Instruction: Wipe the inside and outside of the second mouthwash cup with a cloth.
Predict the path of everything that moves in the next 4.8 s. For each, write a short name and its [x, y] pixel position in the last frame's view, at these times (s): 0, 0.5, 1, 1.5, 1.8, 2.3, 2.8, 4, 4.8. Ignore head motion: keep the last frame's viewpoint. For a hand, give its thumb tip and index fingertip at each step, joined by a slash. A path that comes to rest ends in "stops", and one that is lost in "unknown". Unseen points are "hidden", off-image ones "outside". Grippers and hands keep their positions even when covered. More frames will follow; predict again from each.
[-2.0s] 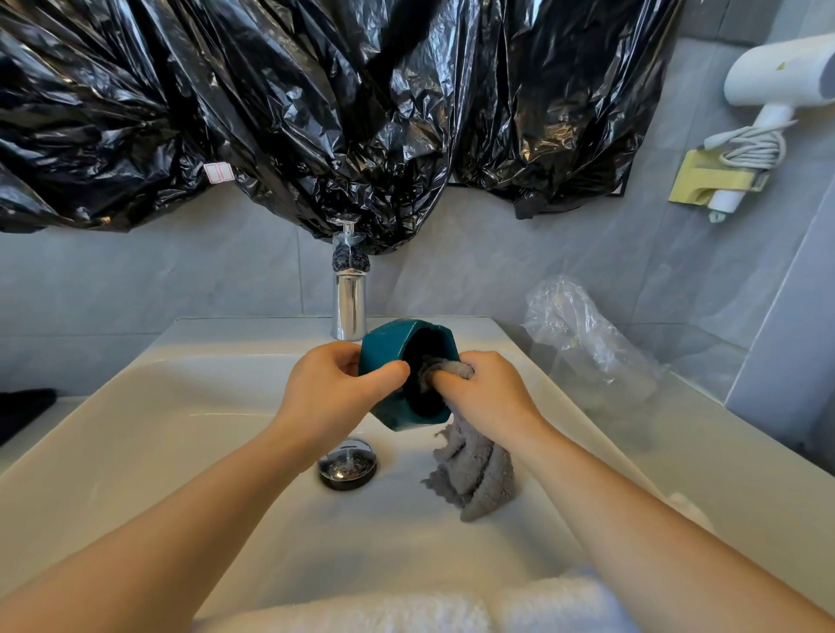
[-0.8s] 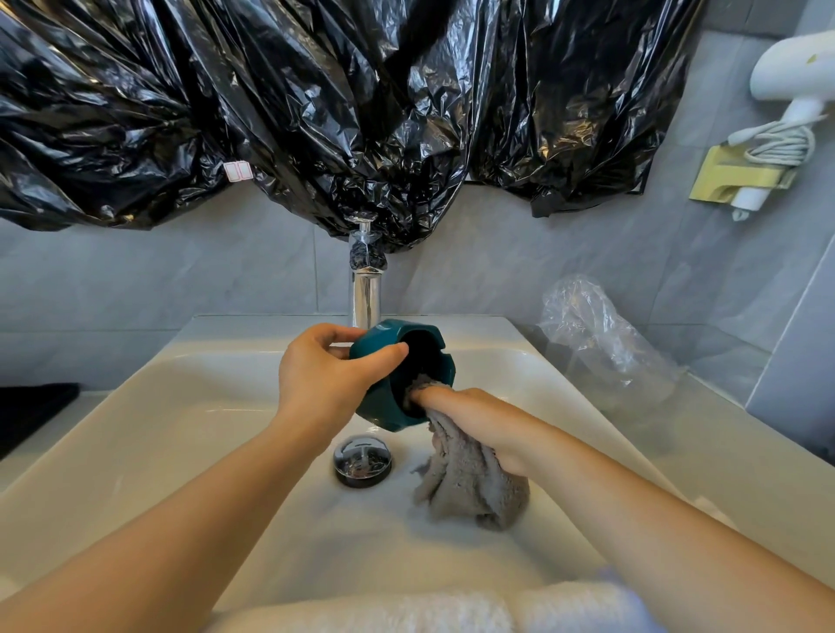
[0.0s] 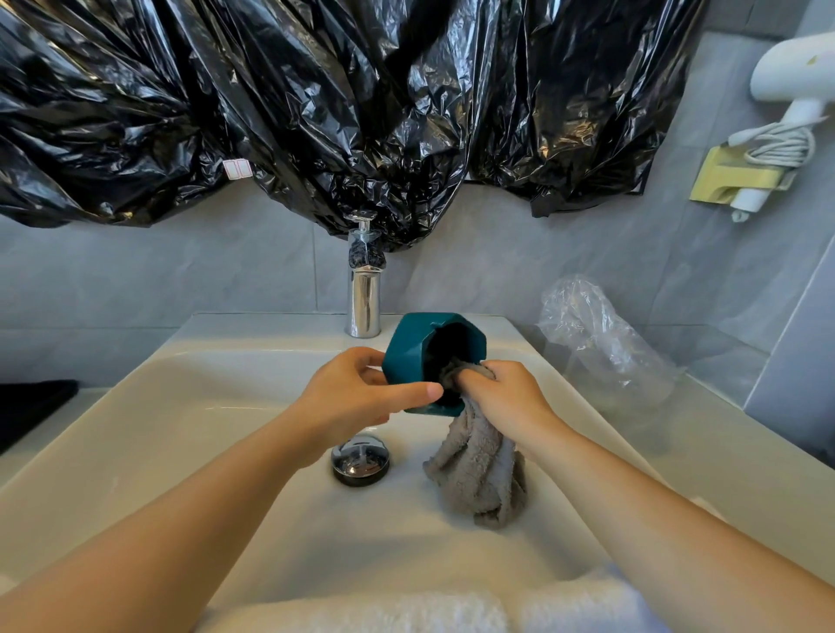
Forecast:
dark teal faceted cup: [431, 360] [426, 371] [423, 373] [426, 382] [423, 390] [414, 384] [421, 393] [407, 401] [391, 398]
gray cleaning cloth: [478, 463] [482, 466] [477, 472] [484, 460] [485, 466] [478, 478] [481, 467] [478, 445] [469, 453]
left hand: [438, 389]/[401, 361] [432, 374]/[413, 365] [428, 374]/[411, 369] [429, 371]/[413, 368] [428, 354]/[409, 364] [415, 356]/[388, 335] [418, 355]/[407, 344] [404, 361]/[393, 366] [388, 356]/[370, 356]
right hand: [459, 374]/[476, 393] [444, 379]/[466, 394] [422, 406]/[435, 425] [452, 356]/[478, 365] [453, 380]/[477, 398] [417, 419]/[436, 439] [443, 372]/[476, 391] [454, 353]/[475, 386] [474, 424]/[485, 430]

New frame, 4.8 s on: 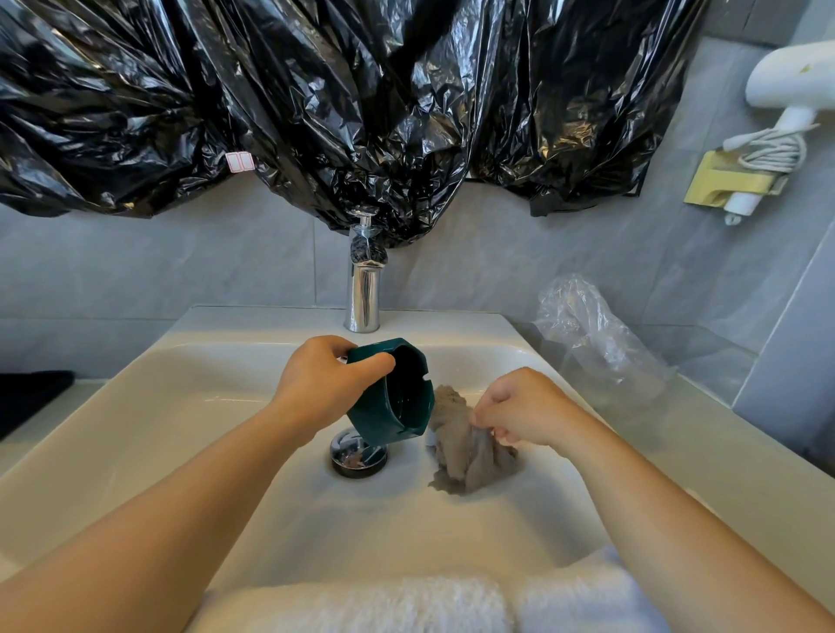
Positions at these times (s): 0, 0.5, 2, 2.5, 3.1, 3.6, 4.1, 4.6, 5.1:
dark teal faceted cup: [390, 392] [392, 375] [399, 379] [395, 377] [395, 380] [399, 383] [400, 377] [396, 367] [396, 382]
gray cleaning cloth: [466, 446] [471, 415] [437, 401] [420, 384] [424, 393] [427, 392] [425, 360] [426, 362] [424, 380]
left hand: [389, 350]/[370, 350] [387, 337]/[379, 342] [393, 337]/[378, 341] [383, 337]/[378, 354] [383, 338]/[389, 360] [394, 345]/[392, 361] [388, 338]/[391, 358] [379, 329]/[388, 350] [387, 339]/[391, 360]
right hand: [471, 418]/[482, 425] [469, 335]/[470, 353] [425, 368]/[418, 363] [393, 430]/[389, 351] [396, 433]/[385, 379] [396, 435]/[385, 369] [395, 431]/[400, 410] [392, 422]/[408, 325] [386, 428]/[369, 358]

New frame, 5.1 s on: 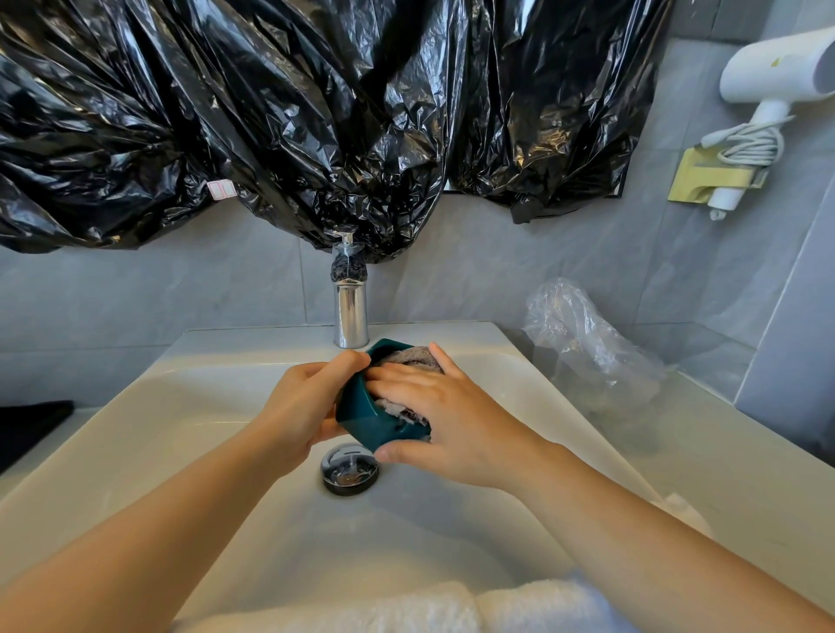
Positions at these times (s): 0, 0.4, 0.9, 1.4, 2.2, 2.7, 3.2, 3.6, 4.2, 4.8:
dark teal faceted cup: [380, 397] [379, 399] [379, 397] [382, 410] [367, 381] [380, 370] [396, 413] [404, 424] [391, 407] [389, 411]
gray cleaning cloth: [404, 394] [399, 407] [403, 403] [425, 422] [471, 434] [448, 452] [453, 461] [454, 464] [464, 443] [454, 447]
left hand: [368, 355]/[375, 375] [368, 360]/[370, 376] [368, 360]/[368, 375] [372, 364]/[369, 381] [339, 344]/[339, 363] [348, 340]/[349, 360] [355, 369]/[354, 374] [391, 409]/[400, 404] [384, 391]/[383, 403] [395, 394]/[397, 404]
right hand: [368, 444]/[349, 375] [367, 452]/[394, 400] [373, 441]/[375, 373] [397, 402]/[379, 393] [452, 354]/[476, 388] [420, 379]/[400, 360] [424, 391]/[432, 410] [427, 396]/[425, 409] [439, 342]/[440, 344] [423, 370]/[434, 321]

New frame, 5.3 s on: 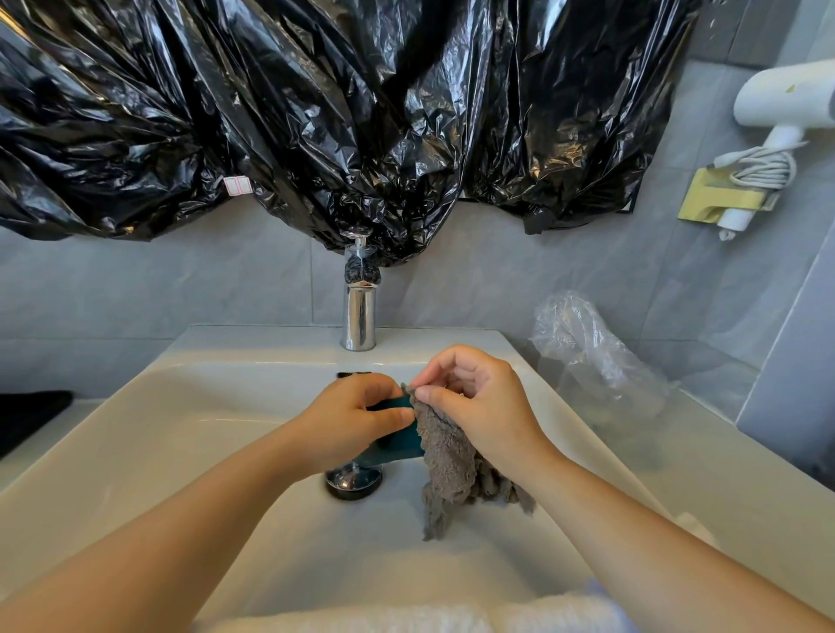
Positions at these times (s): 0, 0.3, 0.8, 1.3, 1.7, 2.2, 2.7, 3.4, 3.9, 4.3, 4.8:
dark teal faceted cup: [391, 432] [398, 420] [394, 406] [402, 384] [397, 399] [388, 403] [400, 400] [405, 405] [392, 423] [415, 400] [402, 411]
gray cleaning cloth: [457, 466] [463, 462] [458, 449] [472, 452] [468, 459] [453, 464] [464, 454] [463, 460] [448, 451] [460, 467] [461, 465]
left hand: [414, 406]/[409, 420] [405, 394]/[407, 407] [400, 383]/[406, 394] [385, 363]/[397, 375] [395, 366]/[411, 382] [389, 367]/[402, 381] [406, 379]/[409, 394] [408, 385]/[413, 399] [411, 390]/[417, 401] [408, 384]/[419, 397] [404, 390]/[416, 397]
right hand: [418, 388]/[419, 383] [435, 370]/[425, 372] [436, 367]/[424, 359] [446, 349]/[426, 332] [444, 360]/[422, 342] [425, 373]/[400, 339] [448, 363]/[421, 341] [451, 361]/[421, 343] [433, 376]/[405, 349] [453, 360]/[421, 361] [442, 371]/[419, 351]

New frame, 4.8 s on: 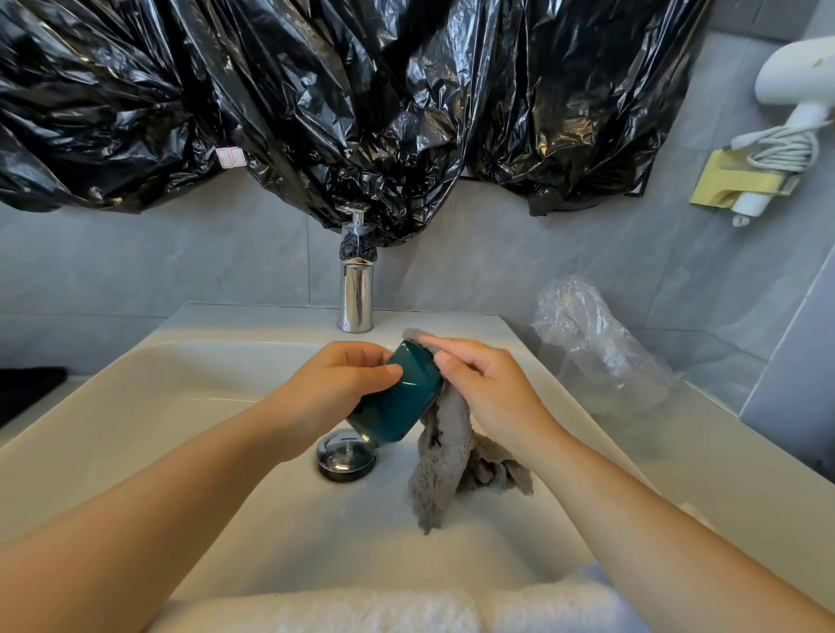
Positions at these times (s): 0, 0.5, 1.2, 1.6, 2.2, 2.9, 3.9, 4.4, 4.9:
dark teal faceted cup: [395, 393] [406, 401] [416, 400] [390, 421] [395, 407] [395, 405] [376, 412] [395, 390] [406, 385]
gray cleaning cloth: [455, 449] [470, 446] [476, 450] [466, 457] [468, 456] [462, 453] [457, 452] [462, 453] [465, 448]
left hand: [399, 372]/[411, 379] [405, 383]/[420, 389] [404, 387]/[424, 397] [411, 376]/[412, 396] [396, 379]/[410, 389] [401, 383]/[409, 389] [398, 353]/[406, 376] [395, 375]/[410, 385] [402, 370]/[415, 385]
right hand: [438, 353]/[415, 332] [436, 350]/[435, 351] [454, 353]/[442, 359] [429, 365]/[421, 368] [435, 358]/[414, 357] [441, 358]/[431, 380] [428, 362]/[404, 353] [435, 354]/[416, 332] [445, 348]/[427, 329]

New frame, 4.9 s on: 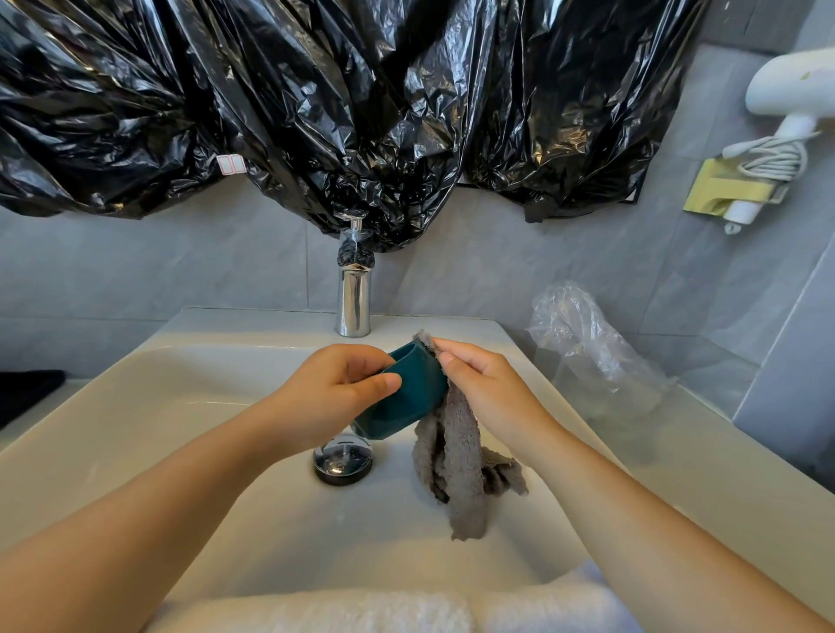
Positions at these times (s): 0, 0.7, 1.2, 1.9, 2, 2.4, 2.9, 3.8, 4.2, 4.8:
dark teal faceted cup: [402, 389] [370, 417] [373, 414] [383, 404] [388, 405] [393, 414] [384, 408] [379, 413] [381, 421] [388, 409]
left hand: [397, 374]/[410, 389] [390, 367]/[392, 388] [392, 374]/[399, 391] [394, 383]/[402, 385] [394, 387]/[405, 390] [398, 399]/[411, 403] [397, 384]/[412, 382] [387, 374]/[395, 387] [388, 383]/[402, 389] [394, 380]/[405, 387]
right hand: [441, 353]/[422, 334] [425, 372]/[402, 361] [423, 373]/[397, 355] [426, 365]/[406, 348] [432, 366]/[411, 354] [428, 365]/[397, 352] [423, 370]/[396, 339] [431, 370]/[407, 355] [435, 370]/[407, 357] [427, 372]/[397, 341]

